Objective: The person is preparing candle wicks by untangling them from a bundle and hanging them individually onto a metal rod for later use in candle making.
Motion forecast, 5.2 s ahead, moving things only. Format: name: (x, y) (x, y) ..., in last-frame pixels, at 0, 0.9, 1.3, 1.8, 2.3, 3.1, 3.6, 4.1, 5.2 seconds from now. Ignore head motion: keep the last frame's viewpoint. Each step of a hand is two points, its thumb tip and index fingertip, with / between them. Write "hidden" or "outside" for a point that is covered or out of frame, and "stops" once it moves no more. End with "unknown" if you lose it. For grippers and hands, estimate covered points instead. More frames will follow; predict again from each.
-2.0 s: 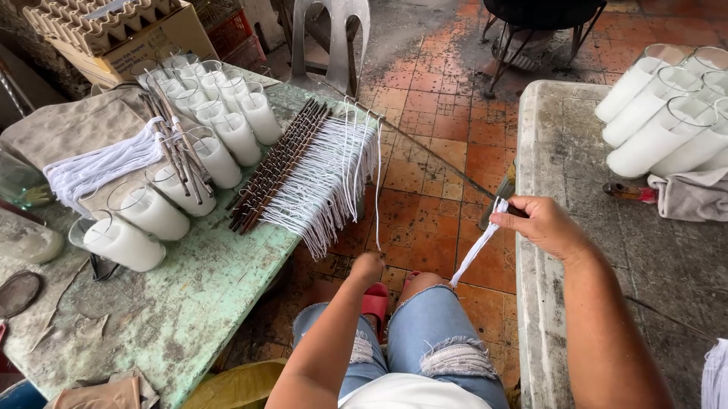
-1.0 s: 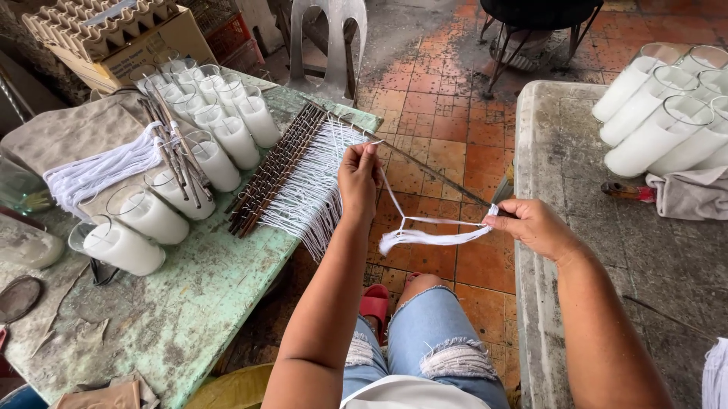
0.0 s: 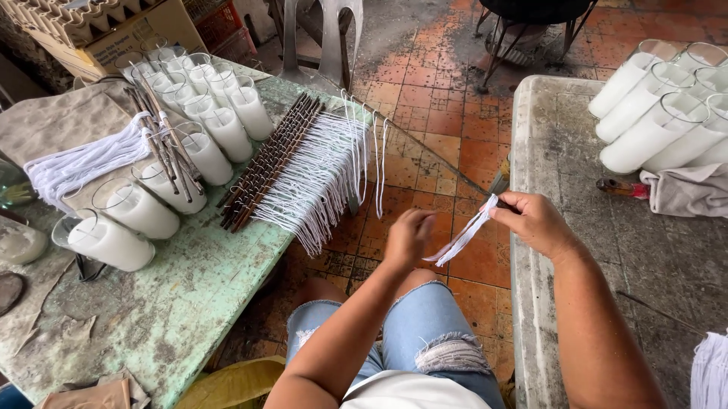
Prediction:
thin rod with white wicks: (412, 137) (404, 143) (411, 130) (416, 128) (416, 149) (410, 143) (416, 130) (409, 134) (411, 122)
left hand: (432, 217)/(434, 215) (368, 142)/(373, 145) (389, 222)/(394, 229) (466, 202)/(475, 198) (464, 195)/(462, 195) (385, 153)/(392, 156) (402, 251)/(405, 252) (476, 214)/(472, 210) (459, 197)/(454, 200)
right hand: (491, 211)/(486, 214) (482, 209)/(481, 216) (487, 205)/(484, 212) (490, 205)/(487, 205) (487, 211)/(485, 213) (488, 213)/(487, 215) (487, 206)/(485, 207) (483, 209)/(480, 209) (476, 204)/(476, 210)

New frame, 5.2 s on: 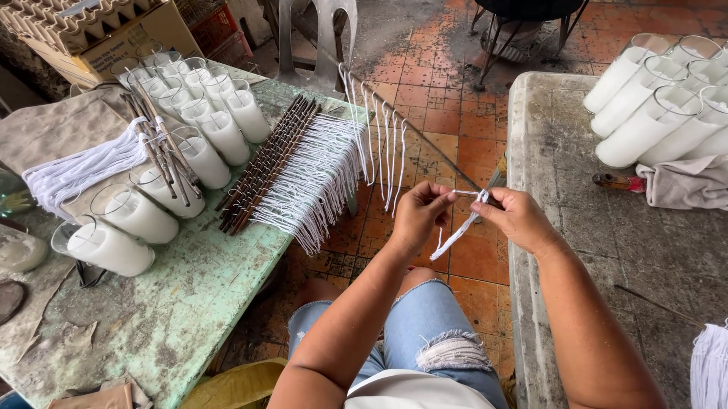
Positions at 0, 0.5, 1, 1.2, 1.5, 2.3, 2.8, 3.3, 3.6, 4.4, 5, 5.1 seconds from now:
thin rod with white wicks: (405, 122) (402, 135) (406, 125) (410, 126) (407, 124) (398, 141) (407, 128) (402, 118) (402, 137) (404, 141) (410, 124) (409, 127)
left hand: (455, 195)/(450, 198) (397, 151)/(397, 157) (387, 209)/(390, 205) (376, 258)/(378, 256) (459, 221)/(453, 213) (406, 159)/(408, 164) (393, 242)/(395, 240) (471, 220)/(464, 204) (455, 200)/(452, 200) (416, 172)/(417, 179) (376, 284)/(378, 287) (390, 263)/(389, 270)
right hand: (472, 202)/(473, 208) (473, 210)/(472, 216) (478, 210)/(480, 217) (481, 206)/(479, 212) (476, 211)/(475, 212) (471, 218)/(469, 217) (479, 213)/(480, 217) (473, 209)/(473, 213) (471, 215)/(469, 218) (471, 216)/(471, 217) (492, 201)/(472, 200) (494, 197)/(481, 200)

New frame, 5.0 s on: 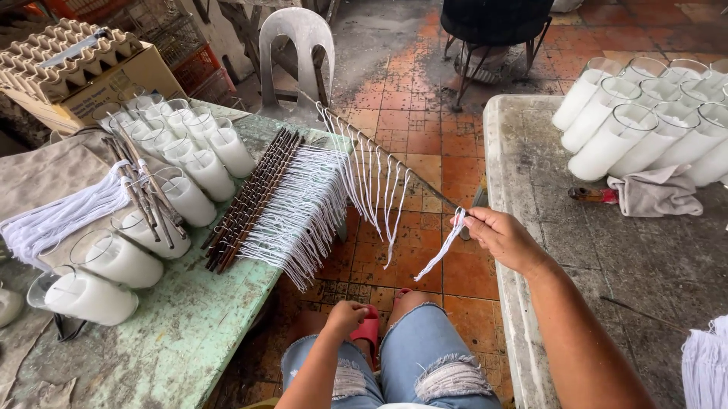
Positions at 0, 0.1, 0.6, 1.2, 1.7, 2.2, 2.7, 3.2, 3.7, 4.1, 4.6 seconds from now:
thin rod with white wicks: (384, 152) (384, 155) (367, 143) (360, 160) (369, 142) (386, 130) (378, 148) (369, 153) (386, 134) (381, 131) (380, 147)
bundle of white wicks: (442, 248) (443, 246) (448, 239) (438, 263) (446, 251) (450, 252) (453, 252) (445, 255) (450, 247) (451, 230) (437, 243)
left hand: (366, 309)/(368, 311) (378, 287)/(378, 294) (448, 234)/(451, 223) (410, 200)/(413, 204) (399, 226)/(406, 226) (389, 254)/(391, 260) (455, 217)/(451, 215) (415, 202)/(418, 208) (363, 288)/(363, 290) (458, 228)/(455, 224) (435, 215)/(437, 219)
right hand: (467, 221)/(450, 220) (469, 216)/(457, 219) (456, 222)/(455, 231) (453, 227)/(454, 235) (463, 222)/(462, 230) (473, 217)/(469, 220) (463, 216)/(461, 223) (463, 224)/(462, 229) (468, 213)/(466, 220) (464, 215)/(459, 219) (455, 222)/(454, 225)

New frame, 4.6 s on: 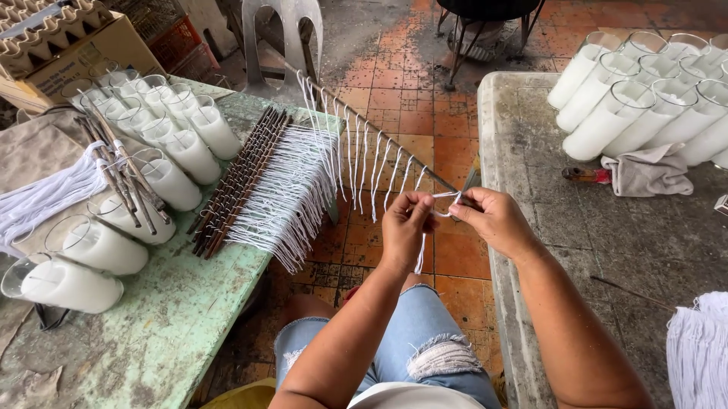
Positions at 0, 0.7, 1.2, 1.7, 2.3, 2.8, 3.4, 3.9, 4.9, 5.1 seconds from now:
thin rod with white wicks: (373, 127) (381, 115) (372, 112) (358, 133) (354, 132) (363, 124) (362, 135) (378, 117) (342, 151) (334, 155)
bundle of white wicks: (432, 227) (430, 236) (441, 220) (442, 209) (438, 211) (444, 204) (452, 214) (462, 239) hidden hidden
left hand: (430, 198)/(432, 202) (386, 258)/(389, 253) (449, 215)/(445, 203) (427, 191)/(429, 196) (418, 199)/(424, 201) (422, 200)/(428, 202) (437, 209)/(439, 208) (437, 298)/(434, 303) (415, 216)/(440, 175) (396, 210)/(417, 168)
right hand: (451, 206)/(450, 208) (461, 204)/(459, 206) (454, 207)/(454, 206) (447, 211)/(446, 214) (443, 203)/(446, 218) (456, 199)/(449, 214) (466, 188)/(449, 178) (499, 175)/(479, 165) (485, 181)/(456, 156) (477, 188)/(450, 154)

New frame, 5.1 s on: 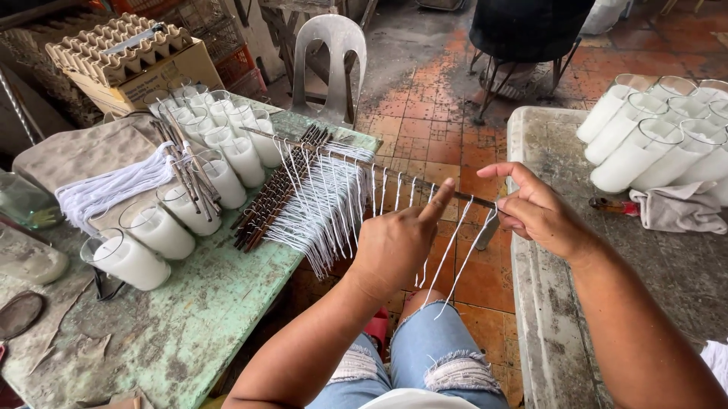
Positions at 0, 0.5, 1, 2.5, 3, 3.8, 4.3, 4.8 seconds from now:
thin rod with white wicks: (375, 167) (382, 170) (382, 211) (385, 128) (399, 132) (313, 174) (295, 185) (295, 185)
left hand: (428, 220)/(451, 182) (302, 159)/(304, 141) (256, 224)/(264, 221) (320, 206)/(315, 222) (341, 209)/(333, 223) (279, 233)/(275, 243) (264, 238)/(262, 235) (257, 238)/(262, 240)
right hand: (505, 206)/(481, 174) (512, 193)/(488, 179) (513, 191)/(487, 184) (496, 196)/(502, 188) (490, 196)/(496, 187) (482, 201)/(488, 191) stops

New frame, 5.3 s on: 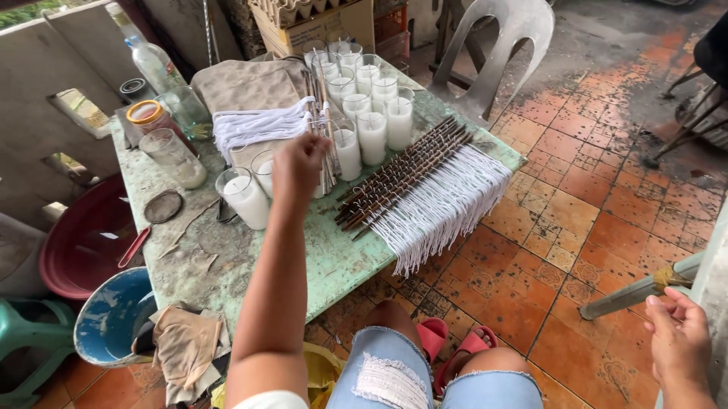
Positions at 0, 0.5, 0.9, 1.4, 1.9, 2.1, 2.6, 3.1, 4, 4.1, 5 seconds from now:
thin rod with white wick bundle: (312, 111) (312, 111) (306, 107) (305, 104) (301, 98) (254, 72) (438, 29) (597, 179) (550, 241) (547, 236) (600, 188)
left hand: (327, 142)/(328, 150) (346, 150)/(325, 144) (313, 139)/(303, 142) (315, 139)/(320, 137) (298, 131)/(303, 126) (269, 122)/(257, 104) (469, 203)/(463, 201) (598, 263)/(592, 261) (536, 208)/(589, 237) (555, 239)/(588, 241) (639, 344)/(628, 324)
right hand: (655, 296)/(669, 289) (651, 293)/(667, 287) (646, 294)/(663, 286) (644, 296)/(663, 290) (640, 295)/(655, 288) (636, 294)/(649, 286) (635, 309)/(630, 274) (695, 314)/(682, 296) (726, 383)/outside outside (676, 331)/(658, 319)

